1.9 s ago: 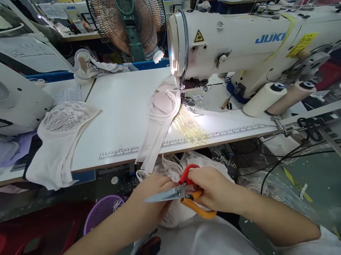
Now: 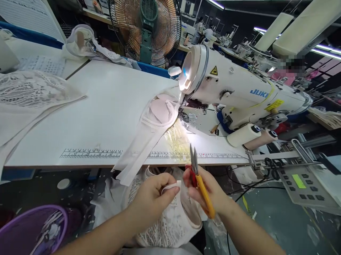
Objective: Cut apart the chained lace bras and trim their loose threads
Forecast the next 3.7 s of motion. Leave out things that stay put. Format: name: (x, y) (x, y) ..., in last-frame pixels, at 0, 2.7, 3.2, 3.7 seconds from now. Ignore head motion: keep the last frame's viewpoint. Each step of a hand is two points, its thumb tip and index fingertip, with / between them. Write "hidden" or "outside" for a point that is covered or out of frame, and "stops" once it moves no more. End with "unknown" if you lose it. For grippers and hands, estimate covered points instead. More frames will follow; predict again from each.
orange and red handled scissors: (199, 180) (227, 200) (216, 201) (202, 202)
pale pink lace bra: (168, 216) outside stops
pale pink lace bra: (156, 122) (156, 122) (151, 122) (135, 128)
left hand: (178, 186)/(174, 196) (132, 129)/(127, 132) (137, 122)/(128, 122) (84, 141)/(80, 144)
right hand: (188, 191)/(187, 183) (216, 199)/(210, 191) unknown

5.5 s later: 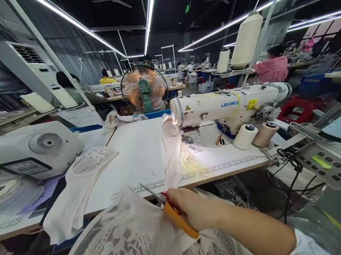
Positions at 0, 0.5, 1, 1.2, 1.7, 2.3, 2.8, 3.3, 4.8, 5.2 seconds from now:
orange and red handled scissors: (169, 207) (170, 200) (171, 195) (163, 203) (161, 193) (157, 196) (155, 199) (182, 224) hidden (207, 212)
pale pink lace bra: (131, 227) (140, 235) (149, 243) (153, 231) (162, 220) (168, 218) (167, 221) (146, 231) (175, 231) (186, 234)

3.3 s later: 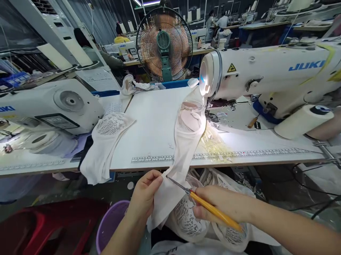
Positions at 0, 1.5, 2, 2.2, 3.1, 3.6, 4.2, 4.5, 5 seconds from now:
orange and red handled scissors: (200, 200) hidden (233, 198) (219, 206) (270, 216) (253, 181) (246, 177) (247, 195) (245, 198)
pale pink lace bra: (165, 200) (192, 206) (206, 213) (203, 216) (216, 223) (229, 222) (219, 215) (213, 211) (210, 212)
left hand: (166, 176)/(161, 182) (182, 195)/(188, 194) (194, 202)/(198, 207) (191, 203)/(198, 206) (212, 191)/(214, 178) (230, 188)/(228, 174) (225, 180)/(216, 192) (221, 178)/(213, 185) (222, 178)/(210, 184)

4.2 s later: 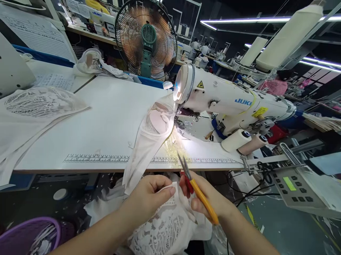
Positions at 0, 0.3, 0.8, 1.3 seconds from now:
orange and red handled scissors: (194, 185) (193, 202) (191, 204) (190, 201)
pale pink lace bra: (163, 227) (158, 223) (155, 225) (152, 232)
left hand: (176, 188)/(165, 201) (173, 186)/(165, 194) (174, 186)/(162, 192) (168, 187)/(156, 197)
right hand: (190, 208)/(183, 192) (193, 222)/(193, 210) (185, 227)/(193, 209) (178, 208)/(191, 208)

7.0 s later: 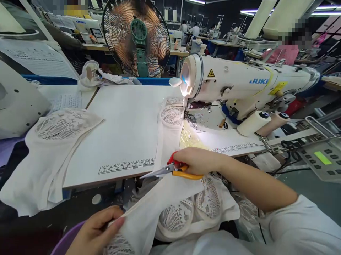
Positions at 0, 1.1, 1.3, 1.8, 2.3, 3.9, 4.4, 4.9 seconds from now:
orange and red handled scissors: (175, 169) (159, 160) (159, 162) (174, 153) (183, 188) (231, 174) (190, 201) (211, 207)
pale pink lace bra: (149, 212) (161, 199) (162, 199) (159, 197) (152, 201) (184, 203) (187, 221) (179, 219)
right hand: (181, 172)/(178, 171) (168, 165)/(171, 161) (167, 164)/(171, 162) (165, 166)/(174, 160) (177, 203)/(190, 198) (222, 174)/(221, 170) (199, 212)/(197, 205) (213, 218)/(215, 212)

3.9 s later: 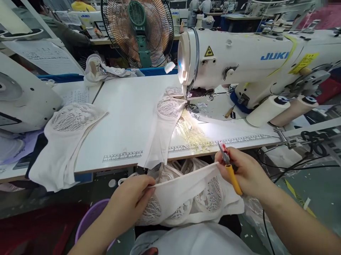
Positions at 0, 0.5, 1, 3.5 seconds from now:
orange and red handled scissors: (229, 167) (180, 192) (203, 199) hidden
pale pink lace bra: (176, 193) (175, 210) (167, 207) (184, 216)
left hand: (152, 188)/(155, 188) (164, 193)/(172, 198) (141, 187)/(143, 195) (194, 175)/(184, 184)
right hand: (219, 167)/(218, 162) (189, 203)/(187, 195) (204, 209)/(205, 204) unknown

